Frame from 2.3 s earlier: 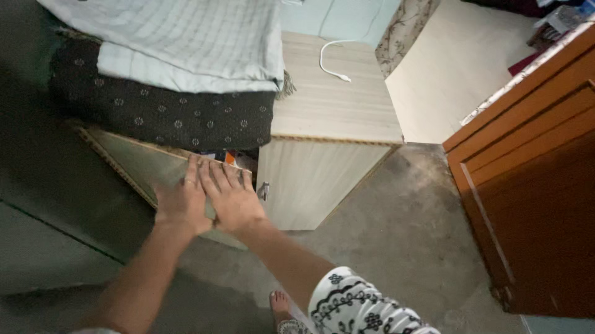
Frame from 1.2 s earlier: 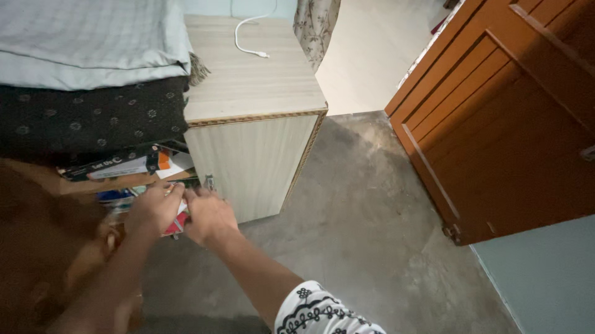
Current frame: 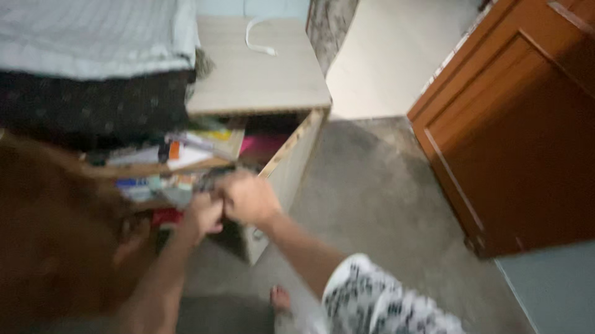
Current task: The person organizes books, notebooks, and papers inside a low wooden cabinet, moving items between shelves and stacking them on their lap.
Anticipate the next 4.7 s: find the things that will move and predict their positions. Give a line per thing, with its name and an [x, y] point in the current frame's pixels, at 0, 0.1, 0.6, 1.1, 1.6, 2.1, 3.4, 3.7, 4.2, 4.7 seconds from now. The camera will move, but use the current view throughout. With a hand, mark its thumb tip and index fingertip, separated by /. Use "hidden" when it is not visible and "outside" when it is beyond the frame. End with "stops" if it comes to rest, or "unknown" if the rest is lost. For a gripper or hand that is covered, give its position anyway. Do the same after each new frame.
wooden cabinet door: [282, 181] [305, 170] [388, 235] [388, 235] [359, 194] [309, 220] stops
left hand: [225, 194]/[224, 199] [231, 192]/[228, 206] [246, 243]/[247, 229] [272, 283]/[260, 262] [194, 223]/[194, 216] [167, 157]/[171, 161] [219, 195]/[218, 201] [216, 185]/[216, 187] [223, 179]/[227, 180] [216, 161]/[206, 139]
right hand: [225, 198]/[218, 193] [230, 186]/[220, 173] [258, 276]/[240, 256] [302, 333]/[288, 291] [323, 282]/[314, 223] [183, 166]/[184, 161] [224, 210]/[221, 208] [233, 202]/[229, 201] [242, 201]/[240, 188] [213, 177]/[216, 170]

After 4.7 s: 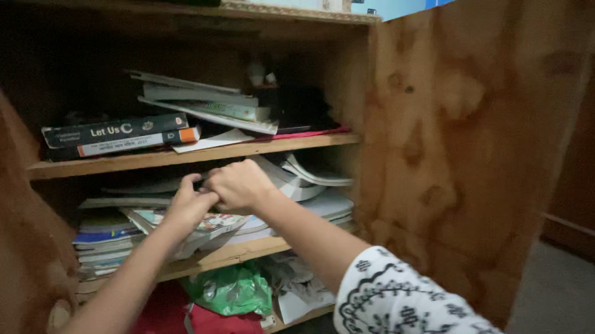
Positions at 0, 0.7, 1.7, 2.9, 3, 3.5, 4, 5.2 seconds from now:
left hand: [216, 194]/[201, 173] [223, 202]/[210, 175] [230, 166]/[220, 141] [222, 176]/[215, 140] [221, 177]/[215, 140] [217, 168]/[210, 133] [187, 91]/[182, 69] [194, 125]/[199, 119]
right hand: [216, 201]/[218, 193] [221, 207]/[223, 199] [226, 168]/[226, 155] [216, 181]/[208, 148] [216, 181]/[208, 148] [216, 171]/[208, 145] [209, 98]/[206, 69] [226, 126]/[218, 115]

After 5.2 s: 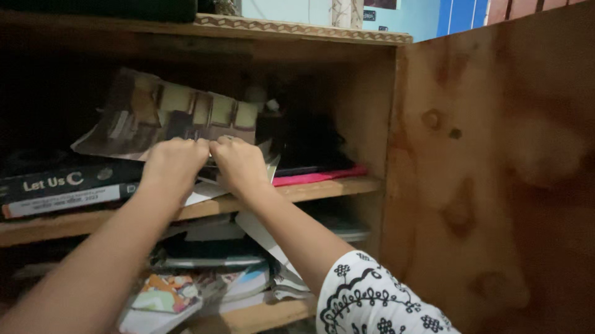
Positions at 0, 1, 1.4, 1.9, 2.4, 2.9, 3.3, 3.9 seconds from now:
book stack with mauve cover: [172, 121] [171, 122] [172, 128] [173, 123] [183, 126] [181, 132] [181, 145] [213, 201]
left hand: [185, 162]/[192, 155] [173, 120]/[161, 92] [184, 145]/[161, 92] [163, 131]/[165, 114] [180, 152]/[178, 141] [173, 142]/[181, 140] [179, 146]/[182, 146] [191, 241]/[196, 209]
right hand: [223, 164]/[215, 151] [182, 138]/[172, 104] [189, 130]/[177, 112] [191, 128]/[186, 116] [206, 142]/[198, 113] [210, 150]/[209, 134] [212, 148]/[210, 148] [235, 218]/[229, 211]

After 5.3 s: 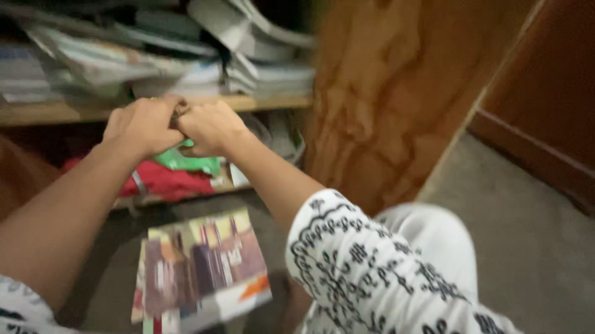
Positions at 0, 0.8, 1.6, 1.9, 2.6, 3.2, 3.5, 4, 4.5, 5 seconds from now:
thick blue and green English book: hidden outside outside outside outside [198, 269] stops
left hand: [182, 136]/[180, 109] outside outside outside [170, 67]/[179, 5] [184, 212]/[193, 183] [172, 87]/[166, 57] outside outside outside
right hand: [188, 148]/[186, 136] outside outside outside [213, 57]/[191, 19] [222, 206]/[223, 187] [181, 86]/[183, 81] outside outside outside

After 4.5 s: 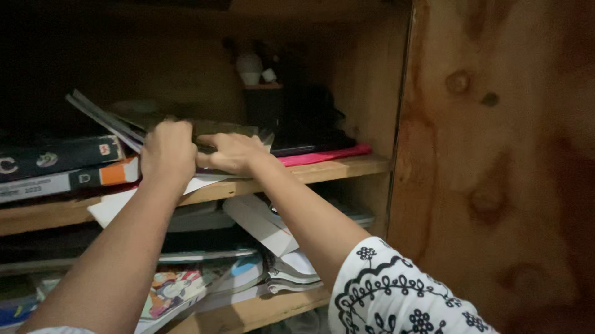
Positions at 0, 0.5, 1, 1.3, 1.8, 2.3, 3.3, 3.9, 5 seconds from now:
bundle of yellow booklets and papers: [177, 139] [179, 138] [187, 118] [182, 129] [217, 191] outside outside stops
black Let Us C book with grey-orange book: [60, 169] [60, 169] [60, 169] [60, 169] [60, 169] [60, 169] [60, 169] [60, 169] outside
left hand: [189, 144]/[187, 140] [160, 116]/[154, 99] [164, 109]/[174, 100] [180, 137]/[182, 127] [203, 247]/[220, 221] outside outside [51, 136]/[44, 78] [74, 165]/[74, 136]
right hand: [194, 159]/[201, 137] [184, 163]/[206, 143] [191, 144]/[194, 144] [195, 145]/[198, 147] [252, 236]/[247, 219] outside outside [103, 140]/[79, 91] [95, 180]/[98, 131]

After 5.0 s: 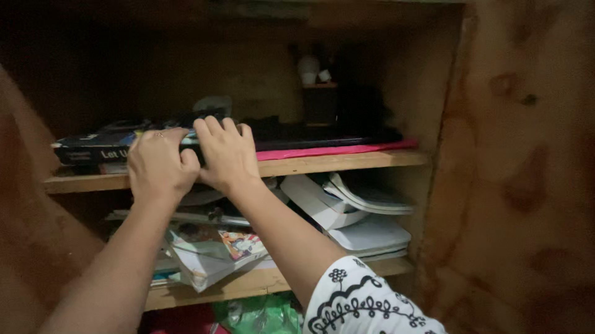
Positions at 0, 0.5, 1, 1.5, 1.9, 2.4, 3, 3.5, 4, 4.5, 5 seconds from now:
black Let Us C book with grey-orange book: [139, 147] [145, 150] [146, 153] [148, 158] [143, 177] outside outside outside outside outside outside
left hand: [183, 153]/[183, 132] [191, 205]/[184, 184] [186, 180]/[177, 144] [185, 184]/[176, 153] [168, 217]/[178, 165] outside/[217, 325] outside outside outside outside outside
right hand: [195, 165]/[200, 129] [214, 168]/[207, 151] [209, 191]/[197, 144] [214, 187]/[195, 151] [239, 200]/[203, 168] outside/[250, 309] outside outside outside outside outside

